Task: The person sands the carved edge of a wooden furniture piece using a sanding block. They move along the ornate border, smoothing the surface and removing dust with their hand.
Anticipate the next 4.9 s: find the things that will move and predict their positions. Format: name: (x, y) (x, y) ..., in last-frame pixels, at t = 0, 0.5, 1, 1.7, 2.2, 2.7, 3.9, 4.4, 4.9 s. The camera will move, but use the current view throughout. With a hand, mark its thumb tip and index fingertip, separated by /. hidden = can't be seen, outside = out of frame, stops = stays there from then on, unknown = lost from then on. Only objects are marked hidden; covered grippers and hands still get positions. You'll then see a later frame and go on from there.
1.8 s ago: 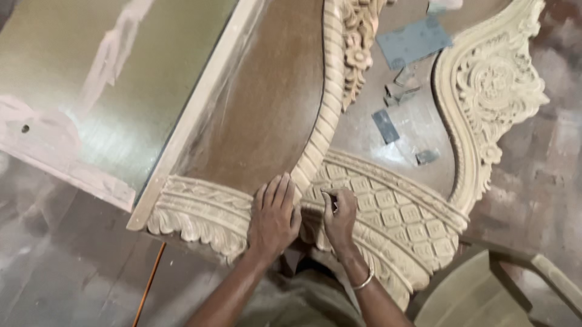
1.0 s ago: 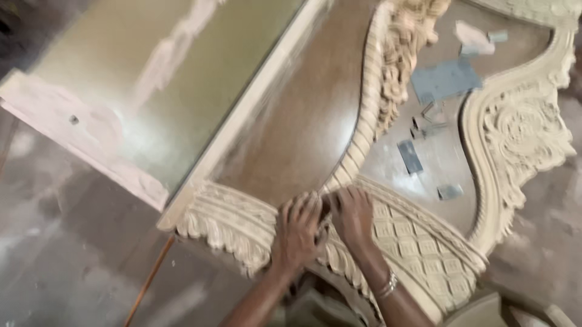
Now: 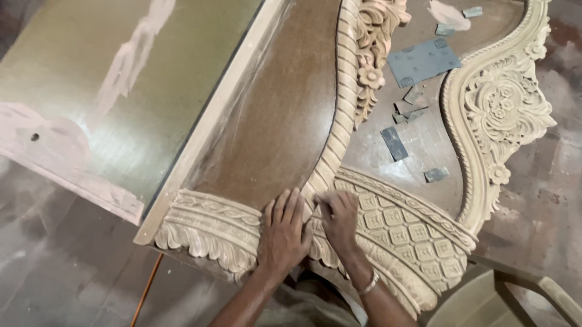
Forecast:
small folded piece of grey sandpaper: (320, 201) (319, 181) (323, 181) (337, 188) (311, 178) (305, 172) (335, 184) (333, 180) (332, 176)
left hand: (308, 222)/(297, 193) (321, 240)/(322, 216) (317, 214)/(309, 186) (333, 261)/(331, 256) (312, 233)/(309, 213) (310, 235)/(310, 216) (325, 223)/(322, 196) (320, 224)/(315, 195) (323, 225)/(315, 193)
right hand: (315, 194)/(318, 194) (318, 179)/(323, 180) (323, 182)/(326, 183) (333, 193)/(335, 192) (309, 176)/(314, 174) (309, 183)/(314, 183) (326, 175)/(332, 174) (322, 171)/(329, 166) (333, 190)/(335, 189)

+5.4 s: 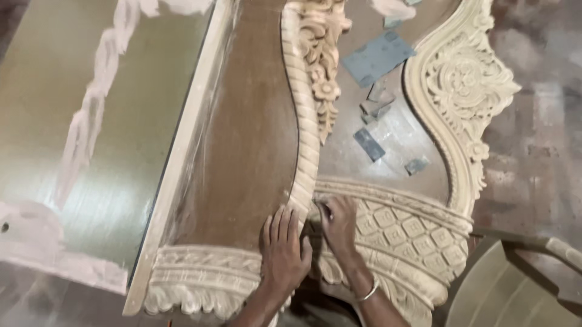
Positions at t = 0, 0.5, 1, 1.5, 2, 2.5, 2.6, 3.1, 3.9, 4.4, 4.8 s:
small folded piece of grey sandpaper: (320, 204) (321, 202) (323, 199) (339, 238) (346, 261) (332, 235) (332, 231) (316, 169) (332, 180) (310, 165) (298, 157)
left hand: (306, 231)/(293, 200) (305, 234)/(295, 204) (309, 215)/(307, 194) (330, 249)/(327, 234) (342, 270)/(339, 257) (336, 243)/(333, 236) (334, 232)/(331, 227) (310, 191)/(296, 167) (303, 193)/(293, 168) (304, 191)/(294, 168) (300, 191)/(290, 165)
right hand: (311, 192)/(314, 191) (296, 177)/(296, 175) (334, 192)/(334, 188) (346, 246)/(346, 233) (354, 261)/(357, 250) (337, 248)/(339, 236) (335, 244)/(341, 222) (317, 169)/(317, 164) (328, 177)/(329, 174) (321, 178)/(323, 172) (300, 160)/(302, 158)

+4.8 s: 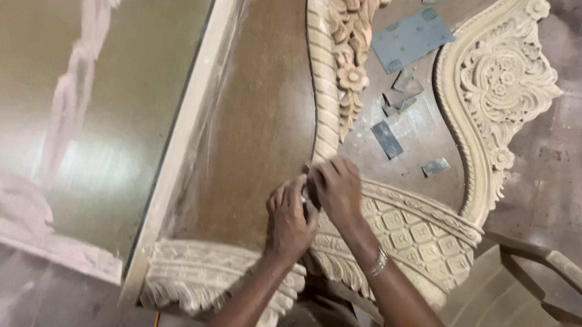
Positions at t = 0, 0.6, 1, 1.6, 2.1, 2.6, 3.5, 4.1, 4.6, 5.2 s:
small folded piece of grey sandpaper: (312, 171) (300, 167) (318, 184) (338, 178) (331, 179) (340, 182) (353, 186) (336, 180) (329, 168) (336, 182)
left hand: (309, 206)/(301, 178) (301, 212)/(291, 182) (304, 213)/(293, 183) (318, 209)/(311, 179) (322, 206)/(306, 171) (323, 208)/(309, 175) (328, 202)/(314, 169) (329, 205)/(316, 167) (332, 198)/(320, 161) (335, 201)/(321, 163)
right hand: (314, 174)/(316, 172) (309, 181)/(309, 177) (324, 191)/(329, 188) (338, 185)/(340, 180) (323, 165)/(323, 162) (314, 157)/(315, 157) (341, 178)/(341, 171) (338, 174)/(338, 168) (335, 172)/(335, 165) (345, 175)/(343, 166)

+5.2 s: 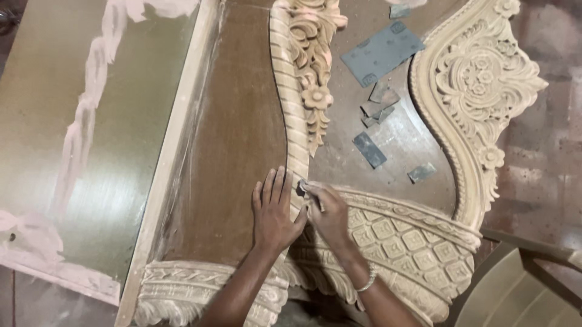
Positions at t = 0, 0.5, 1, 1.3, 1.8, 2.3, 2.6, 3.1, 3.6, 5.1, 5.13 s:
small folded piece of grey sandpaper: (303, 187) (293, 220) (322, 254) (316, 236) (305, 219) (286, 151) (285, 152) (298, 154) (311, 157) (281, 148) (293, 149)
left hand: (305, 205)/(287, 169) (268, 182)/(284, 169) (298, 226)/(290, 190) (307, 272)/(303, 250) (289, 223)/(293, 212) (297, 188)/(277, 157) (296, 188)/(275, 157) (294, 183)/(269, 158) (298, 186)/(270, 159) (298, 189)/(276, 160) (297, 188)/(275, 160)
right hand: (312, 180)/(308, 171) (302, 215)/(299, 205) (320, 262)/(317, 251) (329, 237)/(328, 232) (317, 224)/(317, 212) (293, 158)/(296, 158) (288, 155)/(290, 155) (280, 154)/(284, 153) (302, 158)/(302, 155) (282, 148)/(285, 146) (282, 146)/(285, 145)

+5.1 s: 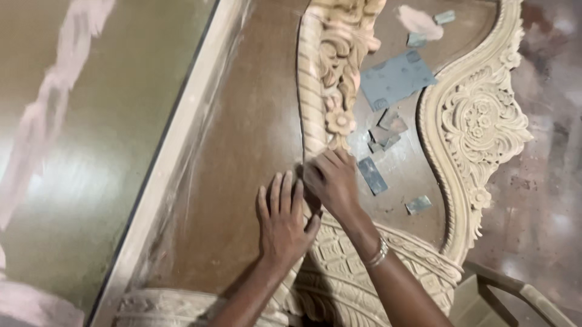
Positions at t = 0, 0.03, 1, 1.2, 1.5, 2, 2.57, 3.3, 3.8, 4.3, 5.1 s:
small folded piece of grey sandpaper: (305, 167) (319, 171) (330, 201) (321, 194) (308, 183) (321, 170) (331, 168) (325, 153) (312, 149) (335, 142) (307, 141)
left hand: (316, 214)/(296, 180) (316, 214)/(296, 180) (331, 224)/(321, 201) (316, 195)/(316, 183) (310, 181)/(311, 171) (308, 176)/(321, 168) (311, 177)/(324, 174) (314, 157)/(324, 153) (315, 150)/(324, 152) (314, 155)/(325, 156) (292, 143)/(307, 140)
right hand: (306, 167)/(309, 166) (306, 166)/(310, 165) (346, 199)/(347, 196) (329, 208)/(331, 205) (318, 210)/(321, 202) (312, 209)/(313, 203) stops

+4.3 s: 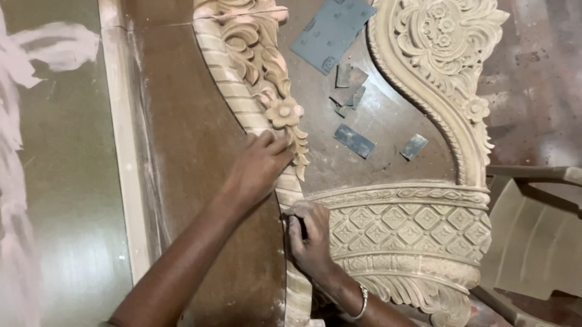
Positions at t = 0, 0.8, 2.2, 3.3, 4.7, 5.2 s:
small folded piece of grey sandpaper: (290, 145) (261, 159) (265, 148) (289, 148) (259, 163) (242, 159)
left hand: (275, 169)/(287, 164) (247, 168)/(260, 158) (260, 163)/(264, 148) (270, 168)/(286, 161) (251, 183)/(232, 169) (245, 184)/(226, 168)
right hand: (295, 219)/(292, 215) (296, 221)/(294, 216) (296, 221)/(294, 216) (304, 230)/(300, 226) (270, 165)/(264, 157) (259, 161)/(254, 160)

